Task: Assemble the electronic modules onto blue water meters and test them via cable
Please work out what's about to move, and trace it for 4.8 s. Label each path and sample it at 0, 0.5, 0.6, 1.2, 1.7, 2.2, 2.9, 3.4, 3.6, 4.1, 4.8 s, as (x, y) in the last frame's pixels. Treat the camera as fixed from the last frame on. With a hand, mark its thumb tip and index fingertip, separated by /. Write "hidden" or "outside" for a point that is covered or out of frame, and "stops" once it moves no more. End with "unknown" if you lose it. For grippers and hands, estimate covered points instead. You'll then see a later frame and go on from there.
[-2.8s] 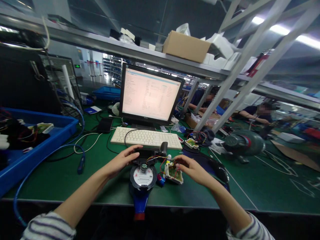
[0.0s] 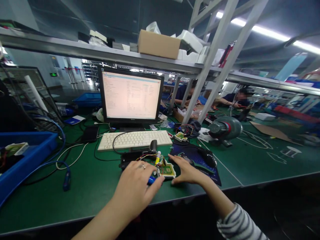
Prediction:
white electronic module with wires and battery: (166, 171) (192, 140) (190, 136) (173, 137) (175, 137) (168, 143) (162, 145) (140, 149) (139, 149) (147, 137) (130, 158)
left hand: (163, 177)/(156, 171) (165, 169)/(166, 171) (165, 170)/(164, 176) (129, 129)/(130, 128) (137, 131)/(136, 130) (132, 139)/(133, 135) (131, 153)/(132, 150) (122, 151)/(122, 147) (116, 159)/(121, 154) (125, 151)/(126, 152) (118, 160)/(113, 151)
right hand: (173, 182)/(170, 155) (199, 141)/(188, 130) (198, 135)/(187, 126) (183, 135)/(174, 130) (184, 136)/(175, 131) (178, 141)/(170, 135) (171, 142)/(164, 139) (149, 142)/(145, 156) (145, 139)/(147, 152) (155, 129)/(156, 141) (140, 150)/(144, 163)

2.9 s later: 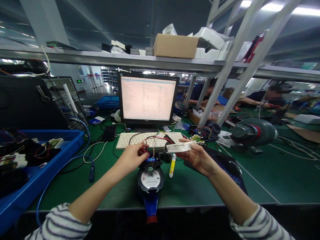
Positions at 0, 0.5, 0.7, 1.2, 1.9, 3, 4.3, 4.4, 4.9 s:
white electronic module with wires and battery: (179, 147) (156, 150) (156, 149) (164, 138) (147, 158) stops
left hand: (148, 153)/(148, 150) (139, 151)/(139, 146) (134, 157)/(138, 153) (143, 151)/(144, 152) (136, 159)/(131, 150) (152, 171)/(143, 151) stops
right hand: (189, 145)/(180, 141) (166, 143)/(161, 157) (161, 140)/(164, 154) (172, 131)/(173, 143) (157, 151)/(160, 164) (155, 165)/(149, 159) stops

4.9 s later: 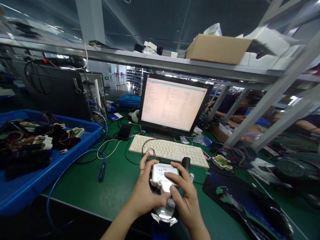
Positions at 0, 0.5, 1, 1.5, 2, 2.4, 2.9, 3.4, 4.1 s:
left hand: (166, 192)/(159, 165) (167, 195)/(159, 165) (170, 200)/(160, 166) (172, 202)/(159, 165) (170, 202)/(159, 166) (170, 201)/(160, 166) (167, 196)/(159, 166) (168, 197)/(160, 166) (111, 165)/(106, 166)

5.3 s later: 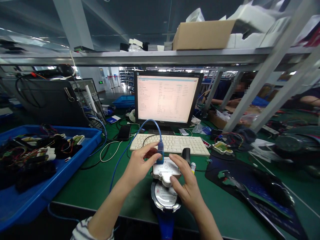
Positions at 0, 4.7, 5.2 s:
left hand: (160, 155)/(160, 143) (158, 161)/(159, 149) (158, 161)/(160, 149)

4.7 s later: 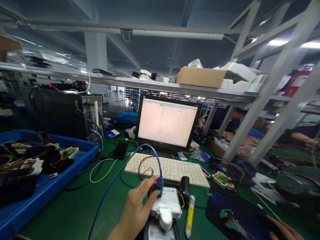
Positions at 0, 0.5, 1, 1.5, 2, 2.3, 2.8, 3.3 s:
black computer mouse: hidden hidden outside (278, 223) (275, 228) (276, 230) stops

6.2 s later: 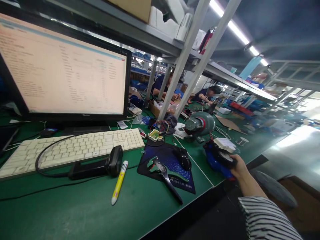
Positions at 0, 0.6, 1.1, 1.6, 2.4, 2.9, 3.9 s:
small green and silver component: (143, 151) (143, 151) (142, 152) (92, 144) (74, 164) (76, 166) (75, 164)

